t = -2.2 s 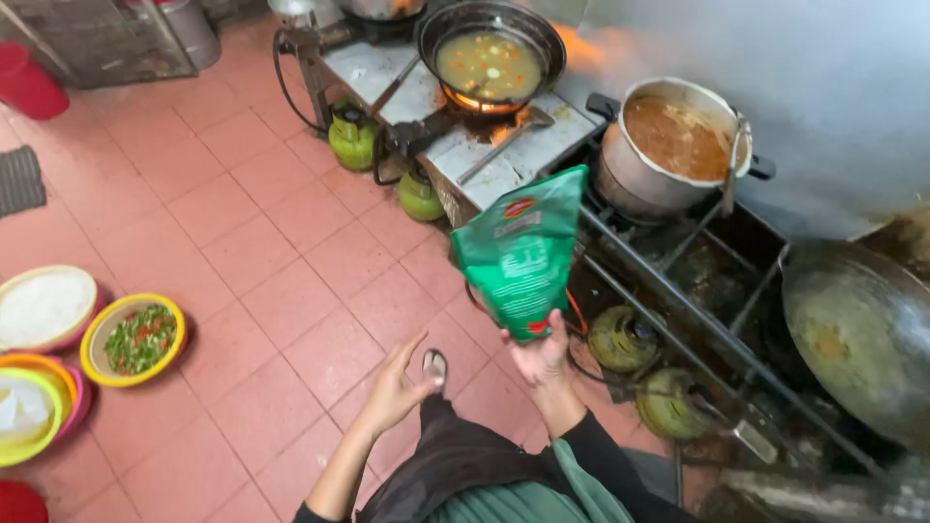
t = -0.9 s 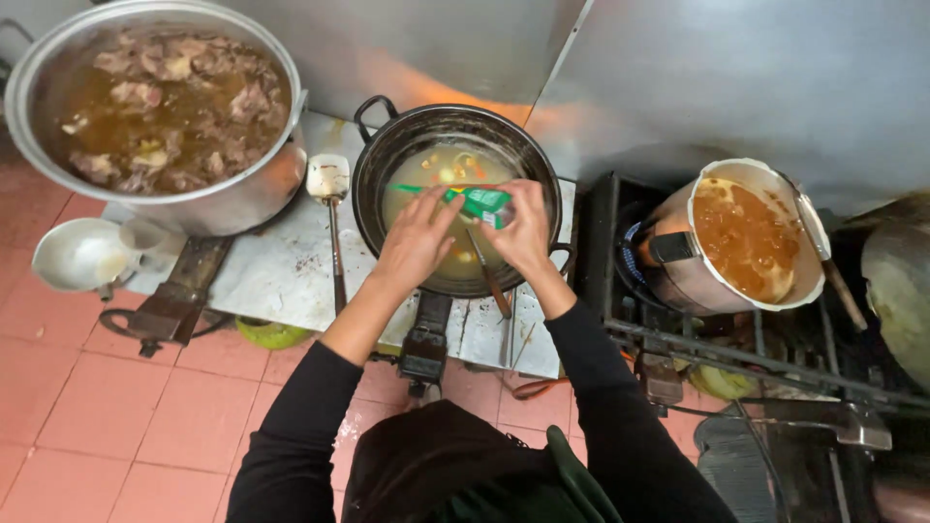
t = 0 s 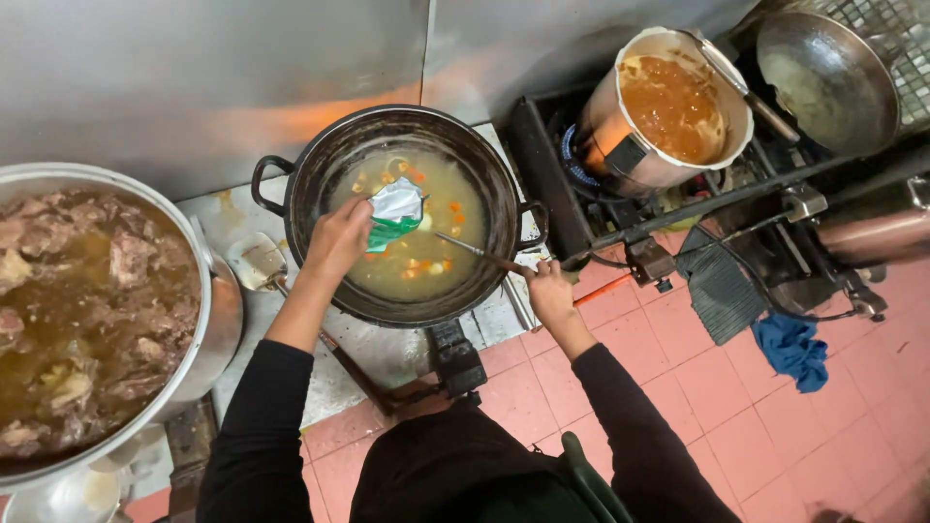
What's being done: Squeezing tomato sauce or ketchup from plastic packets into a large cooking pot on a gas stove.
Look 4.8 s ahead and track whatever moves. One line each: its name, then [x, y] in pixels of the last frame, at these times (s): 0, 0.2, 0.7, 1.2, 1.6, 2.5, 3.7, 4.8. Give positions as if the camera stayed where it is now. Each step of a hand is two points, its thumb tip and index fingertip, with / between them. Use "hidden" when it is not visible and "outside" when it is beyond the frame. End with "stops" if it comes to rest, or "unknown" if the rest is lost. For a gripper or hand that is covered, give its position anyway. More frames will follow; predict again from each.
green and yellow sauce pouch: [392, 215] [402, 224] [401, 239] [406, 251] [407, 239] [411, 238] [394, 235] [391, 227]
metal ladle with brown wooden handle: [477, 251] [524, 264] stops
left hand: [370, 221]/[370, 215] [377, 224]/[380, 218] [388, 238]/[375, 229] [406, 225]/[404, 215] [396, 215]/[405, 212] [392, 218]/[410, 212] [376, 241]/[390, 196] [373, 183]/[376, 190]
right hand: [528, 283]/[522, 266] [459, 247]/[451, 217] [443, 224]/[457, 224] [412, 224]/[428, 229] [435, 217]/[439, 215] [428, 213]/[432, 212] [405, 216]/[409, 214] [399, 177]/[405, 186]

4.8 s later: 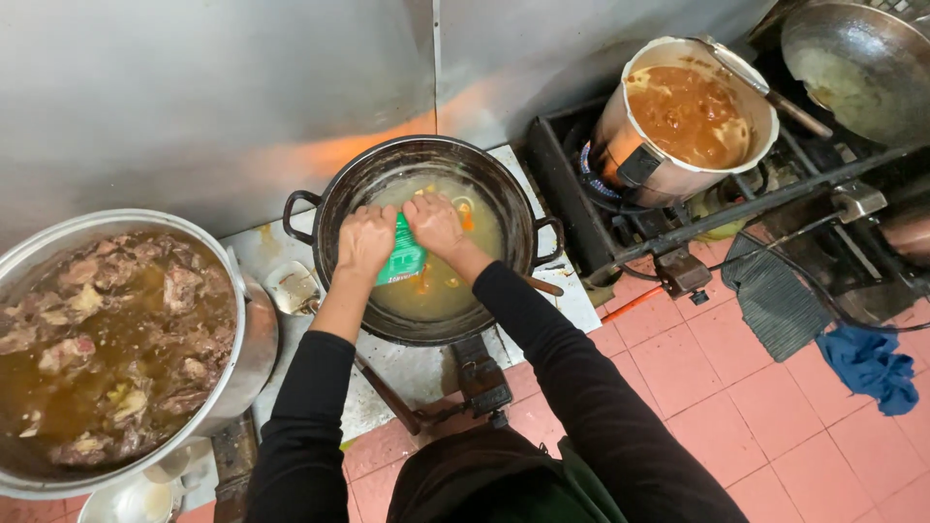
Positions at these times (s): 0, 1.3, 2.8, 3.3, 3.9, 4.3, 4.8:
green and yellow sauce pouch: [403, 254] [410, 240] [362, 224] [389, 243] [394, 249] [396, 245] [401, 261]
left hand: [383, 214]/[386, 221] [396, 219]/[404, 218] [396, 204]/[401, 205] [387, 217]/[390, 216] [381, 245]/[385, 228] [368, 246]/[370, 242] [396, 251]/[387, 246]
right hand: [407, 206]/[413, 214] [420, 238]/[421, 224] [405, 221]/[400, 217] [409, 234]/[408, 220] [413, 216]/[413, 217] [416, 220]/[419, 223] [418, 230]/[412, 226]

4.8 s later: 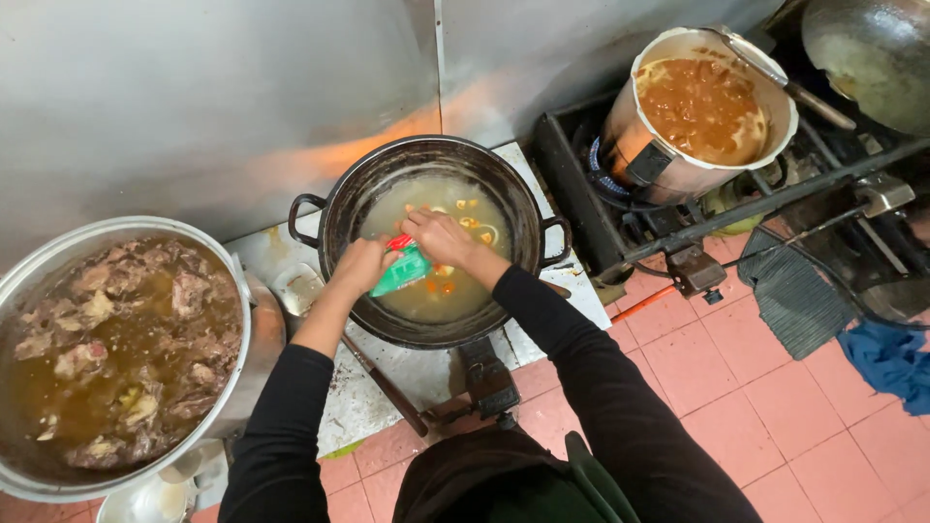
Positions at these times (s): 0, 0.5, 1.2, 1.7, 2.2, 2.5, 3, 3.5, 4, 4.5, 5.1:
green and yellow sauce pouch: [401, 266] [408, 249] [393, 245] [391, 257] [400, 264] [405, 256] [395, 254] stops
left hand: [397, 256]/[388, 250] [390, 231]/[399, 227] [380, 220]/[386, 223] [379, 249]/[390, 230] [383, 249]/[403, 248] [382, 255]/[406, 246] [384, 249]/[395, 255] [389, 252]/[396, 253] [390, 246]/[382, 225] [384, 259]/[394, 235] [381, 258]/[397, 246]
right hand: [417, 236]/[411, 231] [415, 246]/[427, 241] [400, 229]/[403, 231] [405, 244]/[411, 249] [423, 259]/[399, 227] [413, 263]/[394, 235] [394, 259]/[394, 238] [395, 255]/[395, 243] [394, 258]/[395, 246] [409, 251]/[406, 243] [416, 245]/[404, 238]

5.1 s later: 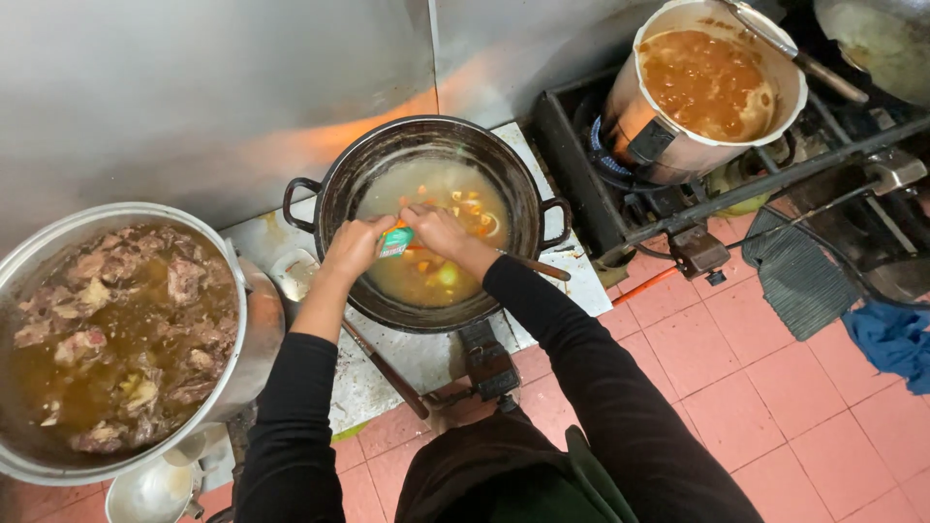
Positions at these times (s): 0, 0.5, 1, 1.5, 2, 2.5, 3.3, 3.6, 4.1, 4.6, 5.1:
left hand: [381, 238]/[398, 227] [399, 232]/[400, 240] [390, 228]/[392, 226] [387, 241]/[386, 197] [399, 233]/[379, 232] [389, 239]/[383, 228] [385, 239]/[381, 229] [382, 234]/[377, 227] [384, 243]/[378, 225] [381, 232]/[389, 222] [388, 231]/[389, 227]
right hand: [417, 226]/[405, 219] [407, 253]/[389, 236] [394, 244]/[399, 229] [394, 237]/[396, 227] [397, 228]/[395, 221] [399, 226]/[398, 218] [409, 229]/[406, 218] [406, 225]/[405, 217] [403, 239]/[398, 221] [400, 230]/[396, 218] [411, 229]/[416, 227]

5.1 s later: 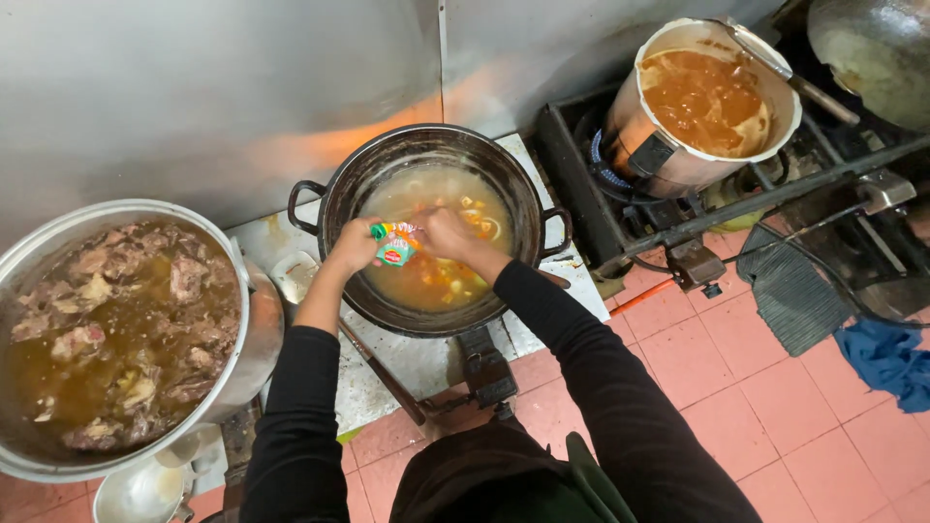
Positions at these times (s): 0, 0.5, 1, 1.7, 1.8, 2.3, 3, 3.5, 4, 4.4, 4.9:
green and yellow sauce pouch: [395, 243] [387, 243] [416, 238] [419, 240] [419, 243] [415, 251] [414, 242] [419, 244] [384, 309] [390, 365] [420, 403]
metal ladle with brown wooden handle: [546, 276] [546, 276] [546, 276] [546, 276] [546, 276] [546, 276] [546, 276] [546, 276] [474, 266] [494, 233] [517, 309]
left hand: [391, 237]/[392, 233] [404, 231]/[396, 241] [438, 253]/[420, 252] [433, 247]/[427, 247] [422, 242]/[424, 247] [422, 250]/[431, 251] [407, 245]/[427, 253] [420, 243]/[438, 254] [412, 336]/[393, 325] [423, 380]/[401, 373] [458, 413]/[434, 411]
right hand: [415, 236]/[419, 233] [407, 223]/[412, 224] [420, 246]/[427, 247] [415, 233]/[421, 237] [416, 236]/[419, 241] [381, 240]/[401, 239] [394, 228]/[411, 228] [395, 234]/[416, 232] [529, 291]/[540, 276] [558, 243]/[554, 239] [551, 312]/[547, 300]

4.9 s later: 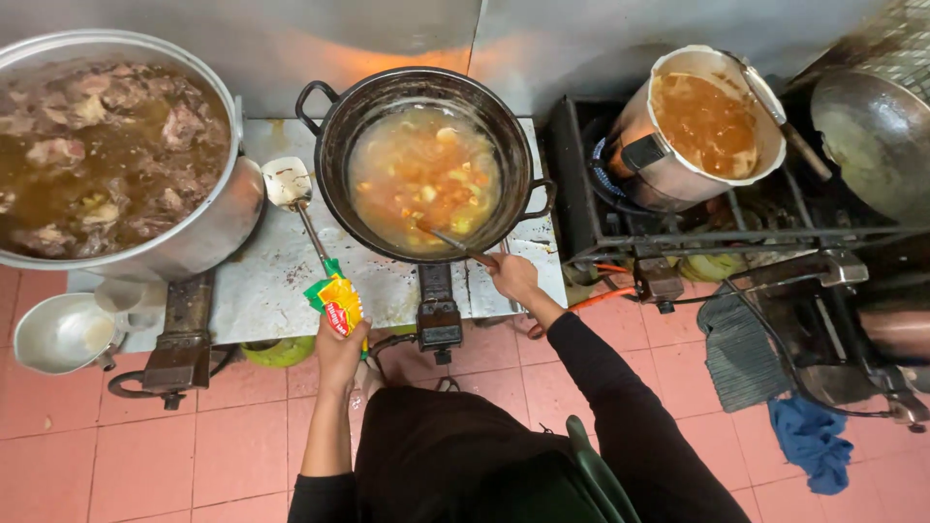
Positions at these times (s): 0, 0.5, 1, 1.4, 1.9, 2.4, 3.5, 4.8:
green and yellow sauce pouch: [337, 301] [337, 303] [422, 264] [617, 369] outside outside outside outside
metal ladle with brown wooden handle: [455, 244] [473, 206] [493, 235] [526, 231] hidden hidden hidden hidden
left hand: [369, 321]/[348, 314] [364, 326]/[347, 316] [430, 286]/[420, 271] [598, 372]/[602, 365] [802, 513]/[806, 480] outside outside outside
right hand: [490, 271]/[490, 262] [500, 248]/[511, 228] [501, 281]/[517, 254] [592, 392]/[609, 378] outside outside outside outside

